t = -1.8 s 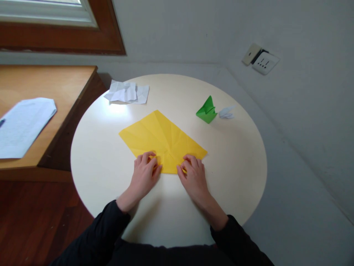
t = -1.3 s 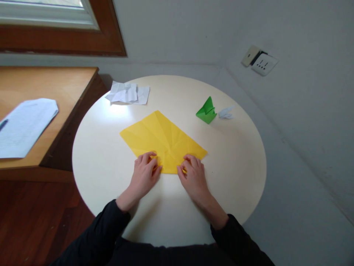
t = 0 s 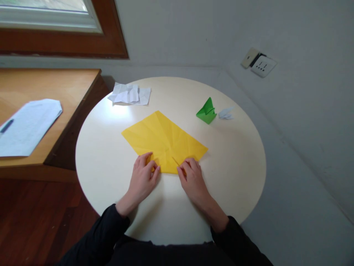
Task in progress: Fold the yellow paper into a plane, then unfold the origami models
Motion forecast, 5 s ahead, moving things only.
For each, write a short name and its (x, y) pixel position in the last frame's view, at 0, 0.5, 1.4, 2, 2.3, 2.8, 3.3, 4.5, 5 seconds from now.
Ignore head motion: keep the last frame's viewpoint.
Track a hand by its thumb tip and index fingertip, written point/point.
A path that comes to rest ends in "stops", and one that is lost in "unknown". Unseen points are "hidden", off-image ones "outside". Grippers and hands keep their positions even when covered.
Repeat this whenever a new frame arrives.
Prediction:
left hand: (158, 166)/(156, 170) (158, 166)/(156, 169) (158, 166)/(157, 168) (158, 166)/(157, 169) (158, 166)/(156, 168) (161, 175)/(171, 169) (172, 188)/(174, 172) (174, 189)/(175, 172) (168, 177)/(168, 165)
right hand: (180, 167)/(179, 172) (179, 165)/(178, 169) (179, 164)/(178, 169) (179, 164)/(179, 168) (179, 164)/(178, 168) (179, 164)/(178, 166) (179, 164)/(178, 167) (198, 170)/(189, 164) (183, 184)/(175, 174)

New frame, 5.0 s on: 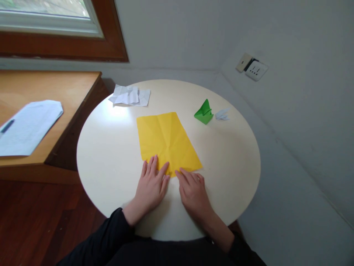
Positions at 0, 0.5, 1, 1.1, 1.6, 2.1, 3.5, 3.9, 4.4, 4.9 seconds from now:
left hand: (167, 175)/(167, 163) (157, 167)/(162, 156) (162, 168)/(162, 156) (164, 169)/(162, 155) (163, 170)/(164, 155) (165, 175)/(168, 161) (166, 179)/(173, 167) (167, 182)/(175, 169) stops
right hand: (182, 182)/(174, 172) (198, 181)/(186, 172) (185, 177)/(181, 178) (184, 176)/(182, 179) (180, 165)/(182, 168) (178, 162)/(180, 166) (178, 160)/(179, 163) stops

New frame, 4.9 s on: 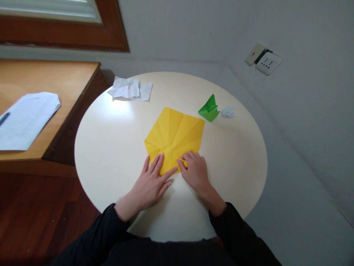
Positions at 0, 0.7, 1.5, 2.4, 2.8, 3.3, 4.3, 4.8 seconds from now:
right hand: (179, 158)/(181, 162) (179, 158)/(181, 161) (200, 159)/(196, 152) (181, 183)/(174, 171) (180, 183)/(173, 171) (184, 180)/(178, 169) (186, 176)/(181, 165) (184, 169)/(180, 159)

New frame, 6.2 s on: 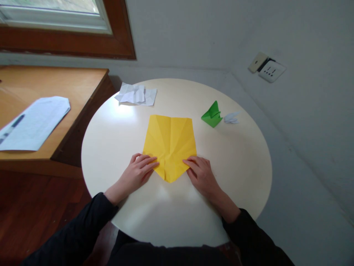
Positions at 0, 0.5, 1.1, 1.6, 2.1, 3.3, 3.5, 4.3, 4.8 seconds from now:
left hand: (154, 168)/(160, 165) (154, 169)/(160, 166) (154, 166)/(159, 164) (154, 155)/(156, 153) (154, 154)/(155, 152) (147, 154)/(151, 151) (146, 154)/(150, 150) (171, 171)/(174, 158) (171, 171)/(175, 158)
right hand: (189, 167)/(182, 162) (189, 167)/(182, 162) (187, 164)/(186, 165) (188, 158)/(186, 150) (189, 158)/(186, 149) (189, 158)/(183, 152) stops

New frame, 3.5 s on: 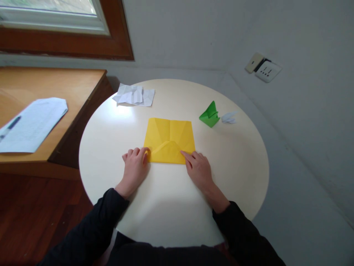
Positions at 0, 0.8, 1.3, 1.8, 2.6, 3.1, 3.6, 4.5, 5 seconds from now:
left hand: (145, 154)/(149, 151) (169, 171)/(173, 158) (170, 171)/(173, 159) (172, 162)/(170, 150) (168, 159)/(165, 145) (168, 159)/(165, 145) (168, 159)/(164, 146) (143, 157)/(143, 145) (132, 156)/(132, 144)
right hand: (188, 159)/(181, 152) (187, 159)/(180, 152) (188, 159)/(181, 151) (182, 159)/(177, 150) (183, 159)/(180, 152) (190, 160)/(185, 154) (176, 171)/(170, 161) stops

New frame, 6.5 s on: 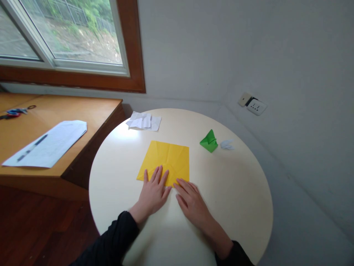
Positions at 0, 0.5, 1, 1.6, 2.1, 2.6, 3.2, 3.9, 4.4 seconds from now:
left hand: (170, 186)/(168, 171) (169, 187)/(169, 172) (168, 185)/(168, 177) (156, 190)/(164, 180) (162, 194)/(165, 180) (162, 194)/(166, 181) (162, 194)/(167, 181) (162, 179)/(163, 181) (162, 177)/(163, 181)
right hand: (179, 194)/(172, 185) (178, 191)/(175, 181) (177, 189)/(174, 181) (182, 187)/(172, 184) (181, 189)/(171, 184) (177, 176)/(180, 184) (179, 188)/(170, 184) (175, 172)/(185, 178) (172, 170)/(177, 175)

